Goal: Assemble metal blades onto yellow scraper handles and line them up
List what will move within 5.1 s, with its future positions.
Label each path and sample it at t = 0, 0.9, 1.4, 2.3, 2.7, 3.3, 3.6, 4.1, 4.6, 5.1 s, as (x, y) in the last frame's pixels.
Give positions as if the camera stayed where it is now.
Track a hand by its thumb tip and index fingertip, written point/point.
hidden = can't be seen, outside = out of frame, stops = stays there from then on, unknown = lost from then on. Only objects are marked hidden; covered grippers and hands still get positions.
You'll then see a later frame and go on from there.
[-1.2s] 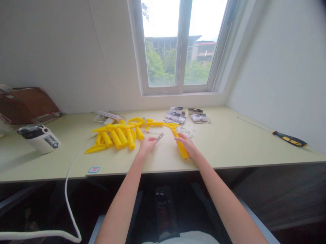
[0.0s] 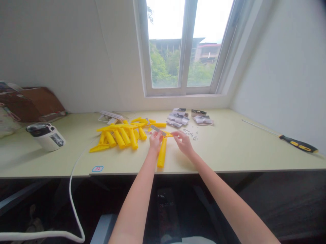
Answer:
metal scraper blade: (158, 130) (175, 125) (185, 128) (170, 128) (167, 134) (166, 135) (167, 136) (165, 136) stops
right hand: (175, 136)/(170, 135) (181, 127)/(178, 122) (184, 126)/(183, 129) (174, 134)/(173, 134) (171, 137)/(170, 138) (170, 137)/(168, 137) (172, 136)/(168, 133) (170, 138)/(166, 137) (171, 137)/(168, 135) (170, 136)/(168, 140)

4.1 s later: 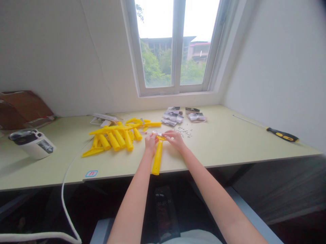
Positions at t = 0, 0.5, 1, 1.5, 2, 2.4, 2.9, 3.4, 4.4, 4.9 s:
metal scraper blade: (160, 135) (161, 135) (160, 135) (160, 134) (160, 134) (162, 131) (172, 128) (175, 130) (164, 135) (163, 135)
right hand: (165, 137)/(161, 136) (166, 136)/(163, 134) (165, 135)/(164, 138) (166, 135)/(165, 138) (166, 134)/(165, 137) (169, 131)/(167, 132) (177, 126)/(179, 127) (176, 125)/(176, 128) (165, 135)/(164, 134) (164, 136)/(162, 135)

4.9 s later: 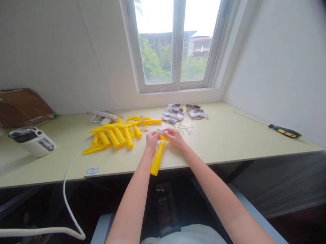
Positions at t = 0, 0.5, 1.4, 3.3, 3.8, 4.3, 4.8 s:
yellow plastic clamp plate: hidden hidden hidden hidden (134, 125) (144, 120) (160, 128)
right hand: (164, 133)/(163, 132) (166, 133)/(167, 137) (166, 132)/(169, 136) (127, 133)/(127, 134) (137, 128)/(134, 126) (143, 125)/(142, 121) (164, 127)/(165, 127)

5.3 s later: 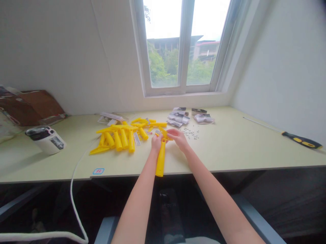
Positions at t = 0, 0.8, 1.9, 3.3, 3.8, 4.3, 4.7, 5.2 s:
left hand: (163, 135)/(164, 134) (162, 134)/(164, 136) (158, 131)/(162, 135) (162, 134)/(164, 137) stops

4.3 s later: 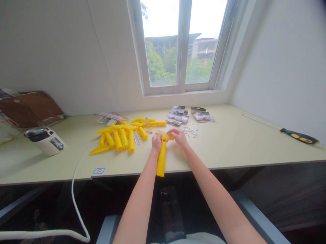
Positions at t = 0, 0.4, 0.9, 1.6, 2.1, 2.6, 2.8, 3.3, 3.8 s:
yellow plastic clamp plate: (166, 136) (165, 136) (166, 132) (171, 133) (167, 134) (167, 133) (174, 128) (170, 137) (168, 137)
right hand: (171, 134)/(168, 134) (165, 137)/(166, 134) (166, 135)/(167, 131) (171, 129)/(169, 129) (169, 131)/(168, 133) (169, 131)/(169, 132) (175, 127)/(176, 129) (170, 134)/(171, 137) (169, 135)/(171, 138)

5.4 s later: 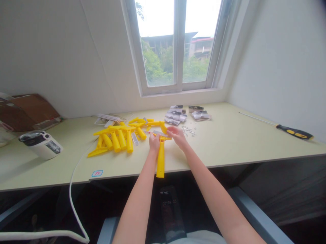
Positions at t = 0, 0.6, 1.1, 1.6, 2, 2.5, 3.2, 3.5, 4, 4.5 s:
yellow plastic clamp plate: (164, 129) (162, 135) (161, 136) (161, 136) (161, 136) (161, 137) (163, 135) stops
left hand: (160, 134)/(158, 134) (159, 134)/(157, 134) (155, 132)/(158, 133) (156, 132)/(156, 134) (157, 133)/(156, 134) (157, 133)/(156, 134) (162, 134)/(164, 136) stops
right hand: (167, 131)/(166, 130) (165, 135)/(164, 136) (165, 135)/(163, 136) (164, 136)/(163, 135) (164, 136)/(163, 135) (164, 136)/(163, 132) (166, 133)/(165, 131) (166, 134)/(166, 137) (167, 134)/(167, 138) (189, 132)/(188, 133)

